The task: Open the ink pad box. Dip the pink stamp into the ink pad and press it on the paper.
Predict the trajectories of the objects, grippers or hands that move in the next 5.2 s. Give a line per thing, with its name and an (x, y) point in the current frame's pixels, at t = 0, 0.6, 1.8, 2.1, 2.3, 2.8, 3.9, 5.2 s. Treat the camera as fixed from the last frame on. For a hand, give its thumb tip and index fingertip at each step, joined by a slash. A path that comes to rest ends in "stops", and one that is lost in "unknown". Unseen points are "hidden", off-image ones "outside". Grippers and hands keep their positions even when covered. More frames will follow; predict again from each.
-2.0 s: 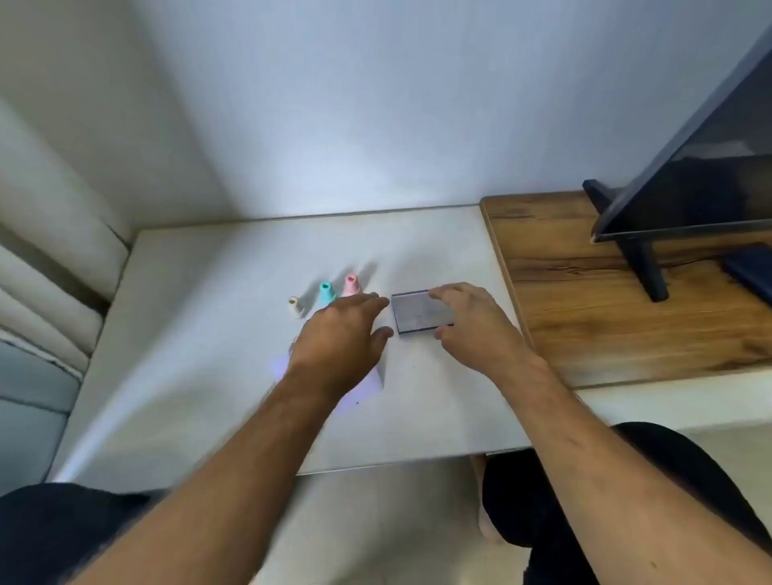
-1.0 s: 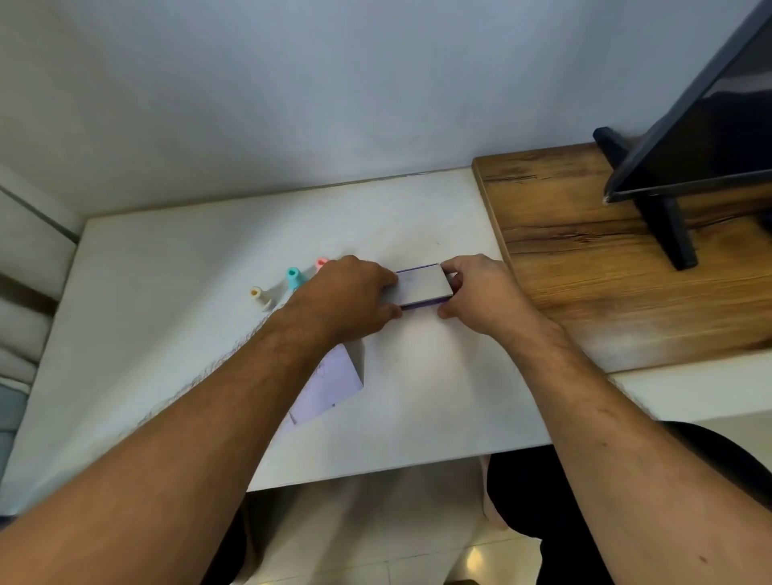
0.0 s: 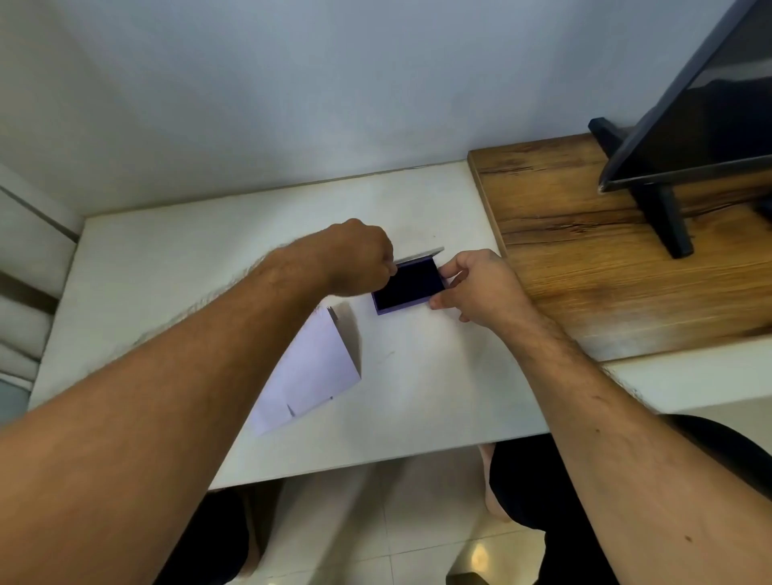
purple ink pad box with hinged lid: (408, 286) (402, 286) (394, 293) (348, 299) stops
pink stamp: (319, 261) (319, 261) (319, 261) (319, 261) (319, 261) (319, 261) (287, 289) (274, 282)
pink stamp cap: hidden hidden hidden hidden hidden hidden (255, 293) (237, 283)
left hand: (387, 263)/(380, 278) (385, 227)/(393, 219) (340, 253)/(356, 242) (269, 286)/(289, 275) (249, 305)/(271, 286) (242, 312)/(260, 297) (263, 315)/(261, 276) (244, 299)/(236, 268)
right hand: (425, 305)/(436, 280) (426, 296)/(441, 283) (404, 294)/(436, 267) (369, 309)/(401, 269) (348, 310)/(375, 273) (309, 259)/(313, 227) (267, 278)/(276, 301) (262, 294)/(257, 273)

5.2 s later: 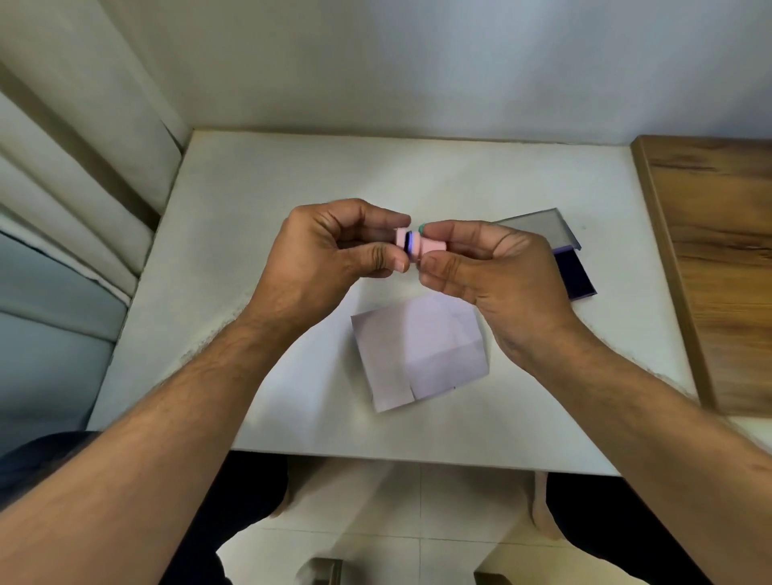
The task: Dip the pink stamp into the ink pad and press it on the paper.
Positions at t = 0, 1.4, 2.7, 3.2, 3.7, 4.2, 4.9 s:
pink stamp: (426, 246) (425, 247) (528, 289) (524, 290) (520, 289) (511, 269) (445, 261)
pink stamp cap: (402, 240) (352, 268) hidden hidden hidden hidden (356, 267)
left hand: (403, 259)/(406, 222) (359, 269)/(351, 244) (459, 275)/(455, 257) (443, 272)/(440, 254) (429, 276)/(433, 260) (399, 314)/(398, 286) (402, 320)/(406, 296)
right hand: (426, 258)/(429, 233) (428, 259)/(423, 237) (536, 278)/(531, 265) (539, 283)/(530, 285) (524, 286)/(523, 270) (513, 262)/(519, 252) (453, 260)/(443, 257)

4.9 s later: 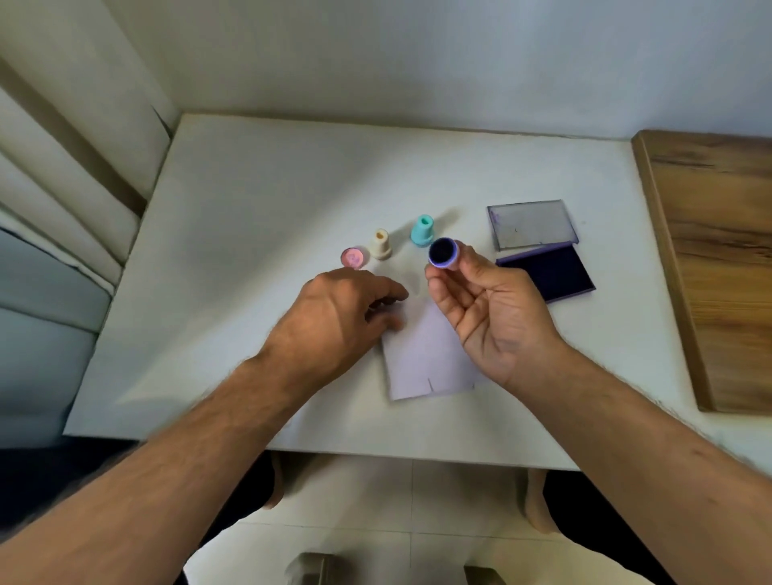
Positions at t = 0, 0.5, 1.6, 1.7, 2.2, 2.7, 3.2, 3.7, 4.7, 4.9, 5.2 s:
pink stamp: (445, 253) (402, 297) (387, 312) (387, 312) (387, 309) (408, 291) (435, 249) (428, 248) (426, 234) stops
pink stamp cap: (353, 257) (353, 257) (353, 257) (353, 257) (353, 257) (353, 257) (353, 258) (352, 259) (385, 247) (386, 248) (392, 242)
pale lavender paper: (431, 349) (429, 353) (410, 359) (409, 359) (405, 362) (436, 349) stops
left hand: (399, 313)/(404, 288) (393, 323)/(384, 300) (389, 326)/(381, 304) (389, 326)/(381, 303) (389, 328)/(381, 303) (391, 331)/(381, 302) (371, 295)/(359, 273) (358, 266)/(352, 225) (388, 247)/(388, 200) (396, 251)/(382, 210) (404, 253)/(380, 209)
right hand: (454, 252)/(443, 249) (413, 286)/(414, 270) (391, 309)/(397, 305) (390, 307)/(398, 306) (391, 310)/(391, 305) (411, 279)/(420, 264) (450, 242)/(450, 237) (441, 246)/(437, 235) (434, 241)/(429, 224) (437, 240)/(430, 224) (432, 246)/(428, 227)

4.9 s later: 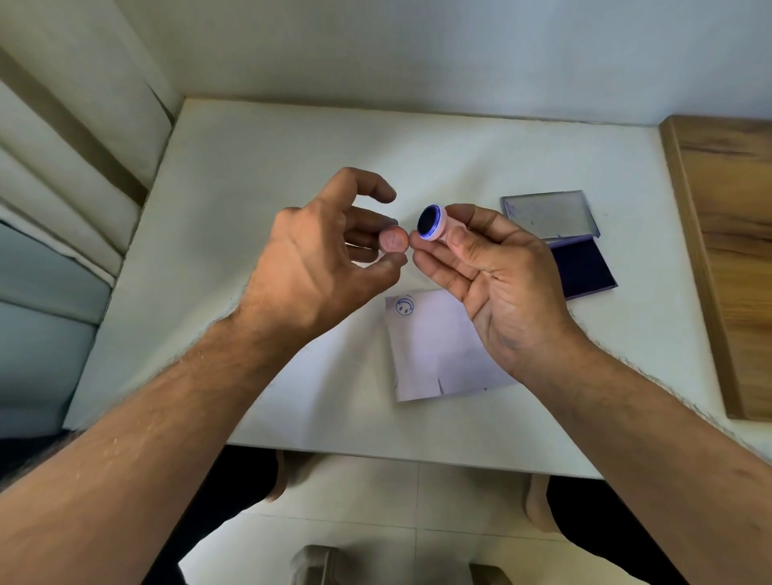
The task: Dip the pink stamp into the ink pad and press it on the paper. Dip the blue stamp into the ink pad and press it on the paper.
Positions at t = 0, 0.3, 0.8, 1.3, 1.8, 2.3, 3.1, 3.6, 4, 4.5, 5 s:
pink stamp: (439, 224) (437, 228) (438, 228) (431, 233) (423, 232) (434, 240) (360, 214) (355, 248) stops
pink stamp cap: (393, 240) (400, 234) (410, 224) (407, 228) (402, 224) (415, 234) hidden hidden hidden hidden hidden
blue stamp: (433, 219) (433, 219) (433, 219) (433, 219) (433, 219) (433, 219) (433, 219) (433, 219) (433, 219) (439, 240) (432, 211)
left hand: (403, 244)/(389, 200) (413, 246)/(387, 198) (413, 249)/(406, 197) (406, 247)/(407, 208) (397, 245)/(405, 210) (417, 260)/(417, 218) (379, 213)/(359, 210) (366, 249)/(355, 244) (376, 227)/(347, 209) (369, 208)/(364, 201) (433, 239)/(409, 189)
right hand: (448, 232)/(440, 214) (443, 239)/(439, 217) (441, 243)/(445, 218) (431, 252)/(440, 222) (426, 241)/(440, 222) (449, 211)/(430, 253) (499, 174)/(437, 235) (471, 189)/(436, 236) (445, 242)/(442, 186) (446, 245)/(432, 214) (444, 186)/(436, 178)

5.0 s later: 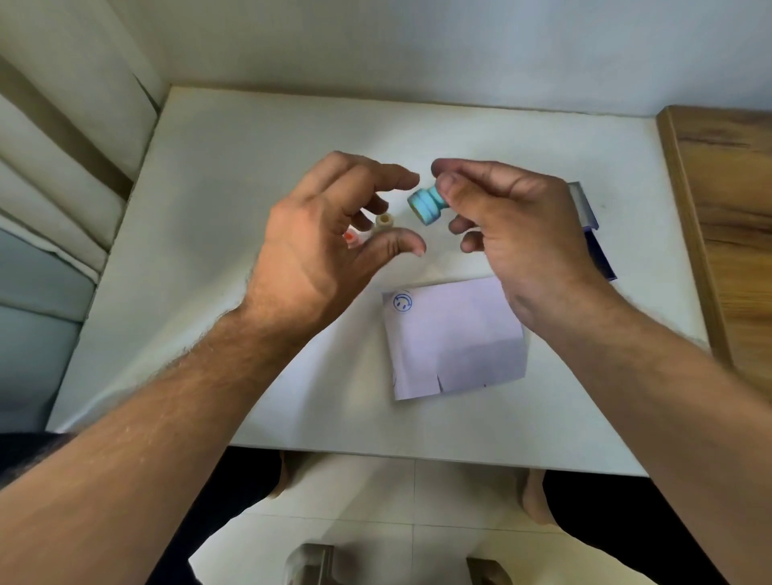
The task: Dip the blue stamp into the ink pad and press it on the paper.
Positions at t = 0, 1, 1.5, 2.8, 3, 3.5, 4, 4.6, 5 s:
blue stamp: (429, 203) (456, 208) (524, 191) (556, 205) (603, 204) (600, 284) (576, 283) (571, 280) (572, 272)
blue stamp cap: (419, 209) (408, 216) (435, 259) hidden hidden hidden hidden hidden hidden
left hand: (431, 231)/(407, 179) (430, 239)/(416, 201) (452, 265)/(433, 249) (473, 241)/(465, 240) (487, 256)/(481, 256) (502, 274)/(495, 269) (485, 264)/(485, 264) (466, 276)/(466, 273) (460, 281)/(457, 278)
right hand: (442, 176)/(433, 168) (457, 207)/(458, 195) (503, 191)/(506, 184) (509, 220)/(508, 188) (573, 201)/(558, 186) (543, 258)/(563, 249) (549, 264)/(554, 258) (548, 267)/(557, 269) (530, 273)/(545, 252)

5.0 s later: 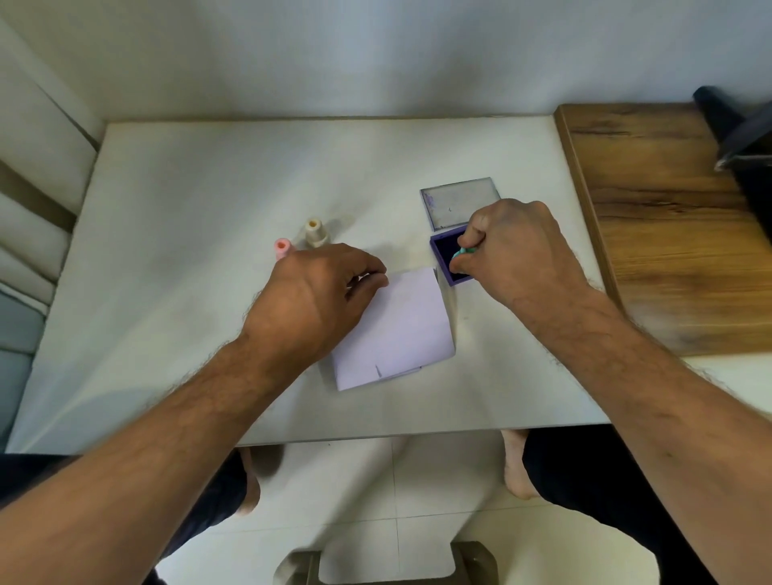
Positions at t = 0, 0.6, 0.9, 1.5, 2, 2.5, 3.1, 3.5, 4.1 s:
blue stamp: (463, 253) (393, 266) (364, 259) (372, 279) (366, 287) (360, 289) (360, 289) (360, 289) (377, 267)
pale lavender paper: (394, 328) (394, 328) (394, 328) (383, 334) (380, 336) (380, 338) (379, 338) (377, 335) (390, 323)
left hand: (381, 274)/(380, 271) (330, 273)/(345, 252) (325, 281)/(333, 270) (340, 305)/(344, 285) (344, 305)/(346, 284) (343, 301)/(345, 287) (346, 305)/(347, 287) (346, 308)/(348, 287) (343, 283)/(345, 267)
right hand: (449, 261)/(464, 241) (398, 260)/(407, 252) (372, 250)/(379, 243) (366, 279)/(375, 252) (356, 290)/(373, 269) (360, 283)/(369, 277) (360, 287)/(367, 273) (358, 289)/(366, 274) (383, 253)/(390, 250)

